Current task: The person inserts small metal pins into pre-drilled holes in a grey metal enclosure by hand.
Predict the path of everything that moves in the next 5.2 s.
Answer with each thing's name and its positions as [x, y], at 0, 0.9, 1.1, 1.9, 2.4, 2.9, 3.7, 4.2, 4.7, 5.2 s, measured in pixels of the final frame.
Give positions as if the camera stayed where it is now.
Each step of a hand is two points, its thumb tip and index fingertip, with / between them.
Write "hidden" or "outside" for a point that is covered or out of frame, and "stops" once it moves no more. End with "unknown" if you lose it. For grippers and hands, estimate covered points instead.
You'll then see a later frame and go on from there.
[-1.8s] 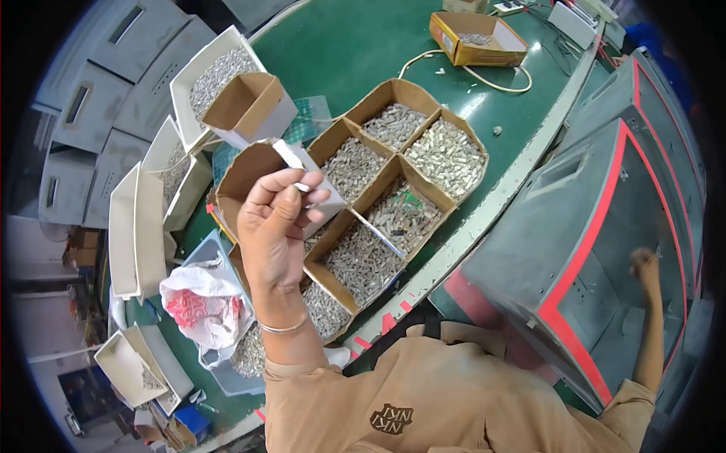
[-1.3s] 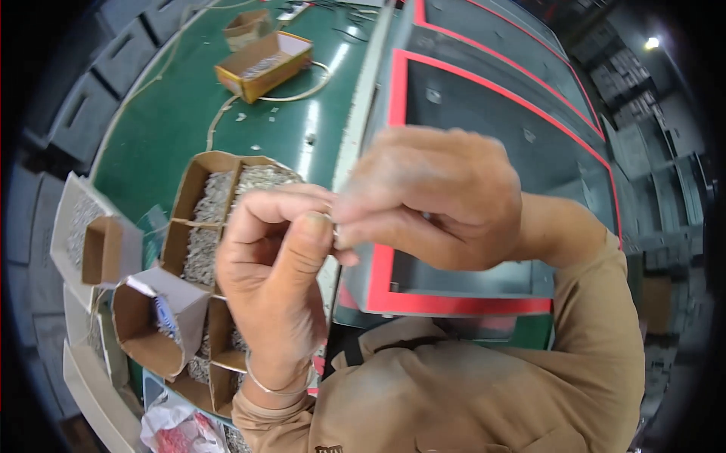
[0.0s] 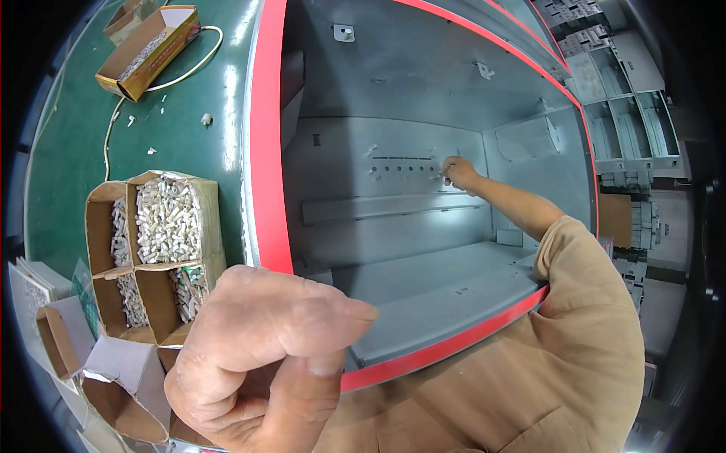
left hand: [302, 321]/[319, 320] [348, 347]/[337, 352] [348, 352]/[327, 349] [331, 361]/[321, 336] [341, 339]/[318, 341] [314, 382]/[312, 346] [120, 398]/[105, 379] [178, 361]/[174, 348] [195, 375]/[200, 370] [229, 450]/[230, 447]
right hand: [443, 173]/[443, 175] [439, 169]/[441, 181] [438, 170]/[439, 181] [440, 165]/[445, 178] [442, 171]/[444, 178] [433, 189]/[436, 186] [440, 171]/[440, 180] [467, 128]/[467, 143] [457, 307]/[443, 294] [465, 226]/[454, 225]

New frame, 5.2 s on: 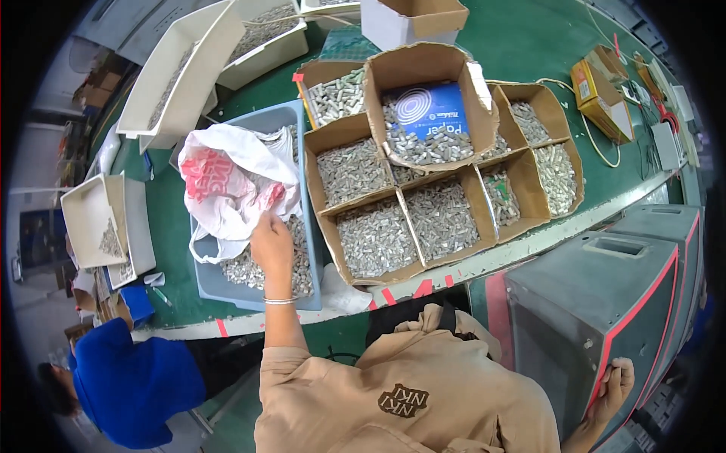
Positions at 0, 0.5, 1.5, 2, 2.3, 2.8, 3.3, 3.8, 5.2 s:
handful of small grey pins: hidden hidden [338, 211] [540, 256] [543, 259] [541, 266] [547, 268] [557, 259] [551, 299]
left hand: [277, 223]/[279, 223] [305, 234]/[299, 232] [327, 193]/[341, 193] [542, 224]/[553, 243] [551, 225]/[568, 239] [550, 220]/[574, 226] [560, 218]/[579, 230] [565, 218]/[582, 231] [576, 269]/[582, 296]
right hand: [618, 368]/[613, 365] [620, 365]/[616, 362] [643, 316]/[635, 311] [563, 237]/[552, 225] [579, 247]/[569, 230] [558, 257]/[557, 247] [565, 263]/[566, 251] [575, 261]/[570, 251] [623, 314]/[624, 309]

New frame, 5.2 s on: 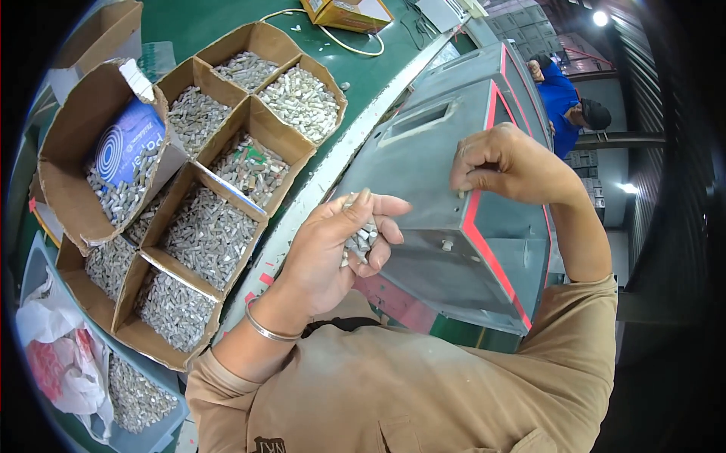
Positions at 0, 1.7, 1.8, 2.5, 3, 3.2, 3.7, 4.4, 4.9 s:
handful of small grey pins: [361, 240] [333, 229] [335, 229] [339, 233] [332, 234] [329, 231] [357, 227] [342, 227] [338, 224]
left hand: [366, 189]/[400, 208] [322, 183]/[365, 177] [323, 184]/[366, 178] [326, 186]/[369, 182] [318, 189]/[362, 182] [315, 182]/[359, 172] [343, 173]/[379, 165] [329, 190]/[364, 179] [321, 186]/[358, 175]
right hand: [469, 188]/[467, 183] [453, 184]/[469, 165] [455, 182]/[467, 163] [457, 194]/[471, 178] [437, 193]/[462, 178] [438, 205]/[467, 179] [386, 224]/[377, 214] [464, 195]/[455, 200] [461, 201]/[447, 198]

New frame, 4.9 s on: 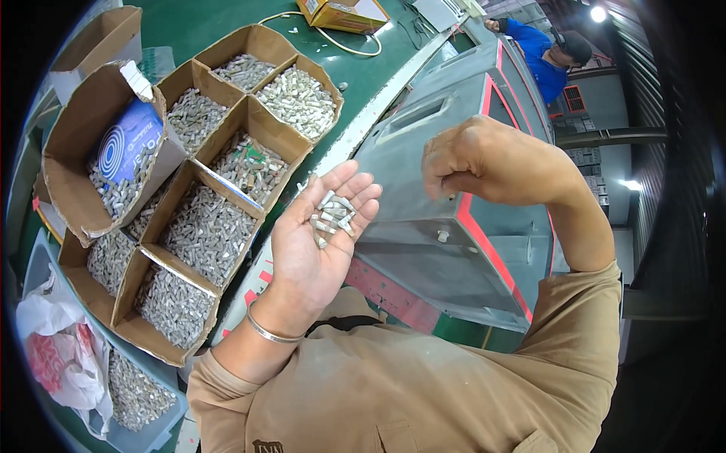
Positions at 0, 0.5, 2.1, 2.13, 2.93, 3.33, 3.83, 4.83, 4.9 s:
handful of small grey pins: [332, 216] [333, 219] [430, 317] [433, 320] [461, 358] [454, 353] [463, 352] [462, 338] [464, 339]
small grey pin: hidden hidden hidden hidden [539, 335] [533, 315] [539, 319] stops
left hand: [315, 179]/[352, 168] [314, 181]/[352, 171] [432, 270]/[466, 271] [438, 276]/[468, 274] [468, 338]/[471, 347] [458, 334]/[460, 343] [463, 335]/[468, 347] [463, 320]/[467, 332] [464, 322]/[468, 334]
right hand: [455, 189]/[440, 186] [457, 181]/[447, 182] [441, 312]/[445, 300] [440, 317]/[444, 305] [532, 333]/[529, 332] [524, 307]/[520, 307] [529, 312]/[525, 311] stops

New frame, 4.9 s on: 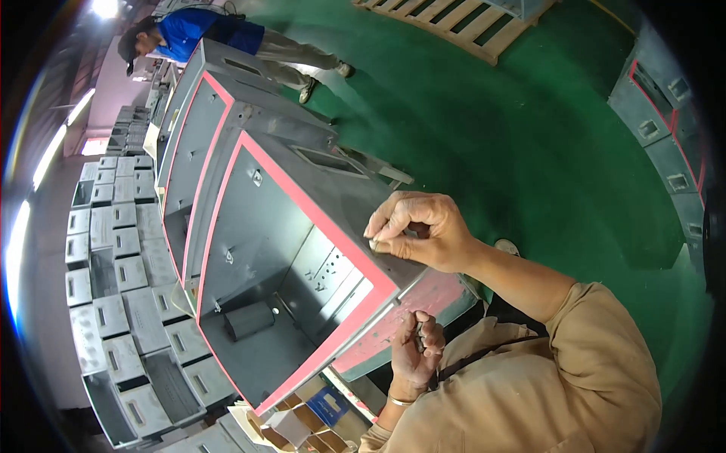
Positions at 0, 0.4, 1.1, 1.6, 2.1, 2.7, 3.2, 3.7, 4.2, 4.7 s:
handful of small grey pins: [419, 336] [433, 330] [435, 331] [441, 315] [450, 307] [453, 305] [454, 305] [452, 308] [459, 306] [435, 330]
small grey pin: hidden hidden hidden hidden hidden [392, 253] [382, 260] [393, 245] [402, 231] [412, 217]
left hand: [405, 316]/[421, 320] [416, 308]/[433, 312] [418, 311]/[436, 314] [411, 299]/[446, 291] [424, 285]/[449, 255] [424, 298]/[444, 272] [425, 303]/[442, 275] [422, 306]/[439, 278] [431, 300]/[451, 275] [408, 321]/[423, 318]
right hand: [381, 246]/[387, 240] [384, 251]/[386, 245] [372, 253]/[385, 246] [399, 219]/[413, 226] [460, 317]/[455, 308] [401, 246]/[397, 239] [388, 251]/[387, 247] [382, 257]/[394, 252] [380, 252]/[397, 250] [433, 190]/[445, 205]

